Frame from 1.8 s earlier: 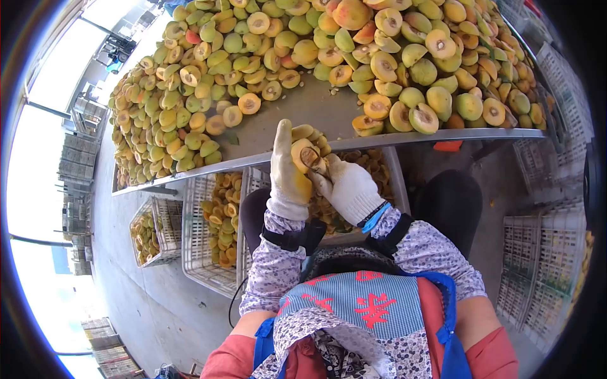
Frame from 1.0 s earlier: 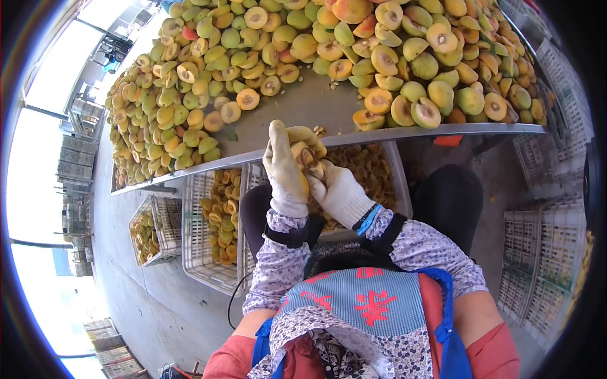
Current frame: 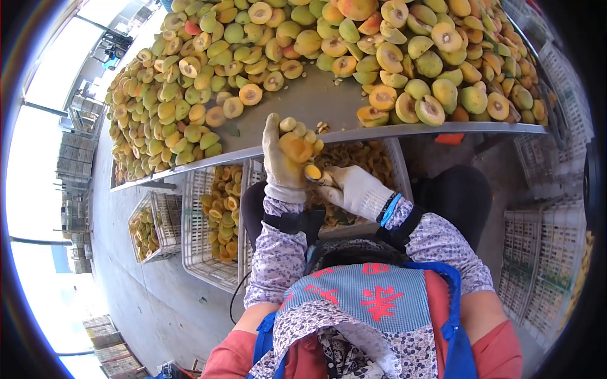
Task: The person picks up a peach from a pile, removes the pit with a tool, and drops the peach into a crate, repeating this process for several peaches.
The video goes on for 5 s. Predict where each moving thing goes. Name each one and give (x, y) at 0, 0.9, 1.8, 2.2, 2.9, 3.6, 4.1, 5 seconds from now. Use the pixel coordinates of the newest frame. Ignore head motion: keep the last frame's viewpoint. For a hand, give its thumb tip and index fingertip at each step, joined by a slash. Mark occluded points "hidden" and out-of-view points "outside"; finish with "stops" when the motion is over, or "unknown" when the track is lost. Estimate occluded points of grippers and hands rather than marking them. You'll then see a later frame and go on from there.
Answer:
metal pitting tool: (320, 176) (311, 167) (313, 154) (310, 162) (307, 168) (341, 178) (318, 175) (314, 149)
pale yellow peach half: (233, 107) (249, 113) (301, 145) (305, 147) (306, 155) (230, 182) hidden hidden
orange peach half: (215, 117) (215, 117) (215, 117) (215, 117) (215, 117) (215, 117) (239, 122) (303, 141)
left hand: (270, 116)/(288, 128) (260, 111)/(249, 102) (276, 120)/(288, 125) (288, 124)/(296, 129) (297, 125)/(315, 133) (218, 154)/(226, 156) (229, 106)/(221, 107) (270, 118)/(301, 120)
right hand: (320, 190)/(328, 183) (312, 177)/(325, 170) (310, 166)/(318, 163) (305, 173)/(305, 176) (307, 174)/(316, 201) (339, 188)/(348, 183) (320, 183)/(329, 178) (310, 159)/(322, 152)

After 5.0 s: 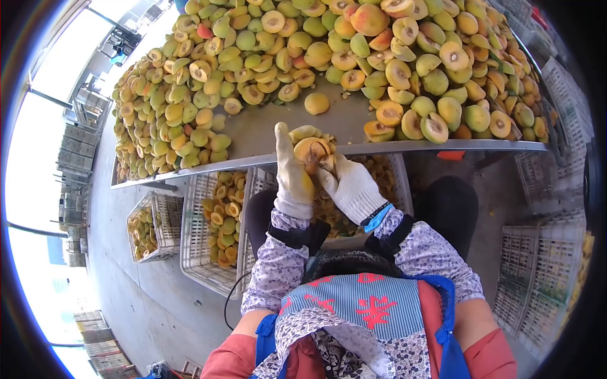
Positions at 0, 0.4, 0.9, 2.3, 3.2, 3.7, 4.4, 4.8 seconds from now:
metal pitting tool: (322, 161) (322, 165) (323, 181) (343, 158) (337, 171) (331, 177) (335, 185) (336, 187)
orange peach half: (311, 153) (315, 155) (322, 166) hidden hidden hidden hidden hidden
yellow-orange peach half: (317, 103) (317, 103) (317, 103) (322, 104) (336, 157) (331, 163) (334, 171) (339, 170)
left hand: (281, 129)/(311, 133) (285, 131)/(310, 138) (305, 134)/(321, 154) (331, 108)/(323, 97) (315, 133)/(338, 139) (308, 139)/(332, 145) (321, 140)/(337, 152) (326, 134)/(346, 156)
right hand: (317, 171)/(329, 164) (318, 178)/(327, 174) (316, 190)/(320, 200) (344, 172)/(355, 166) (329, 183)/(329, 183) (324, 190)/(324, 190) (332, 193)/(340, 193) (332, 194)/(333, 198)

